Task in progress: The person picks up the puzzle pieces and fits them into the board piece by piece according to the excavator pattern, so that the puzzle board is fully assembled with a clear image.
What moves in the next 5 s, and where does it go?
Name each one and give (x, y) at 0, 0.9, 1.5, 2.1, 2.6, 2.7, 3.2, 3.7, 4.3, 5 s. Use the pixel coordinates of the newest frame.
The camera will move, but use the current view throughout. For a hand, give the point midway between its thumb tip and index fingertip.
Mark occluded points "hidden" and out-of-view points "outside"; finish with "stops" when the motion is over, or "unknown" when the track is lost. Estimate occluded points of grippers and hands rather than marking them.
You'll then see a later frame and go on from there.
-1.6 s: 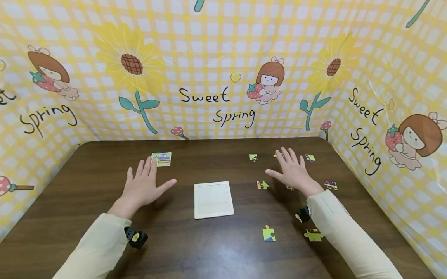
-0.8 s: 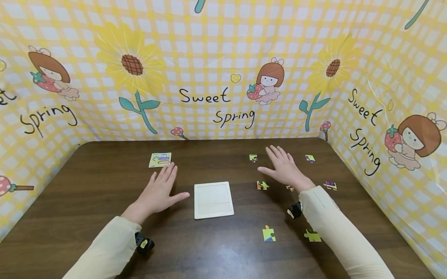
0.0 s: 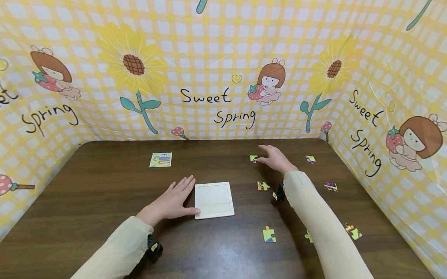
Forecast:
green corner puzzle piece with excavator arm: (254, 158) (253, 159) (254, 159) (222, 171) (205, 191) stops
right hand: (250, 152) (248, 158) (248, 160) (218, 171) (202, 189) (201, 189) (199, 191) (199, 192) (222, 168) (271, 153)

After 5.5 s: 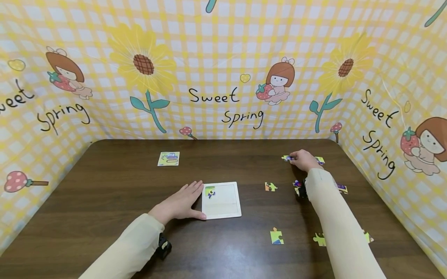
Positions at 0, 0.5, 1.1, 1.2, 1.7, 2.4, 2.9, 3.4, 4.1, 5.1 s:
puzzle piece with blue cab window: (288, 158) (285, 159) (245, 166) (239, 172) (222, 188) stops
right hand: (282, 158) (279, 160) (241, 167) (235, 172) (219, 187) (215, 189) (215, 191) (219, 184) (289, 153) (309, 163)

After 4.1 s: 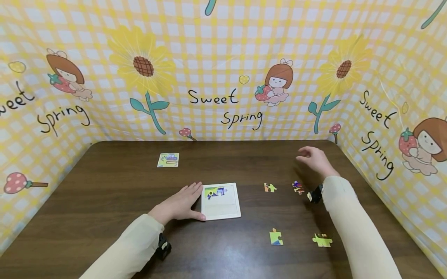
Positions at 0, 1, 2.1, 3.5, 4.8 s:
green corner puzzle piece with purple patch: hidden (316, 166) (312, 165) (234, 185) (230, 191)
right hand: (288, 154) (308, 164) (305, 162) (228, 183) (219, 190)

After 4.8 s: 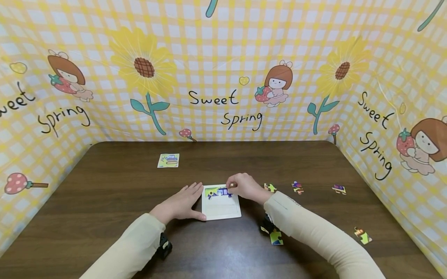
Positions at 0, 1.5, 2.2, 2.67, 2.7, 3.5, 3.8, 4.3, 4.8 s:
orange and green puzzle piece: (270, 188) (269, 188) (269, 188) (260, 186) (258, 186) (222, 199) (213, 204) stops
right hand: (220, 190) (263, 186) (265, 188) (255, 187) (254, 187) (219, 197) (211, 201) stops

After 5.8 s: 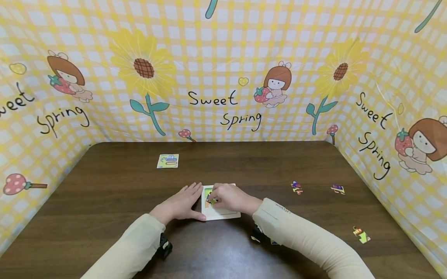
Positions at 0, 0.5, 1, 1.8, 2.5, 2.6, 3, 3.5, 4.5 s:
purple and red puzzle piece: (297, 187) (297, 187) (297, 187) (297, 187) (297, 187) (297, 187) (296, 187) (297, 187) (262, 182)
right hand: (204, 204) (203, 204) (204, 204) (214, 192) (273, 178) (280, 181) (291, 187) (292, 187) (259, 182)

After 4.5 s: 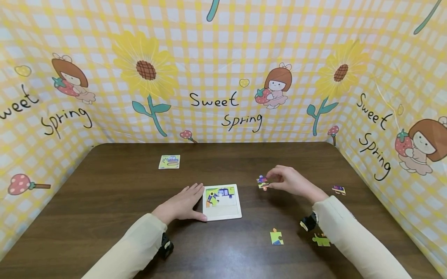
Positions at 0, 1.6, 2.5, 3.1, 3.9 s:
purple and red puzzle piece: (263, 182) (221, 201) stops
right hand: (260, 182) (217, 201) (244, 185) (303, 177) (333, 190)

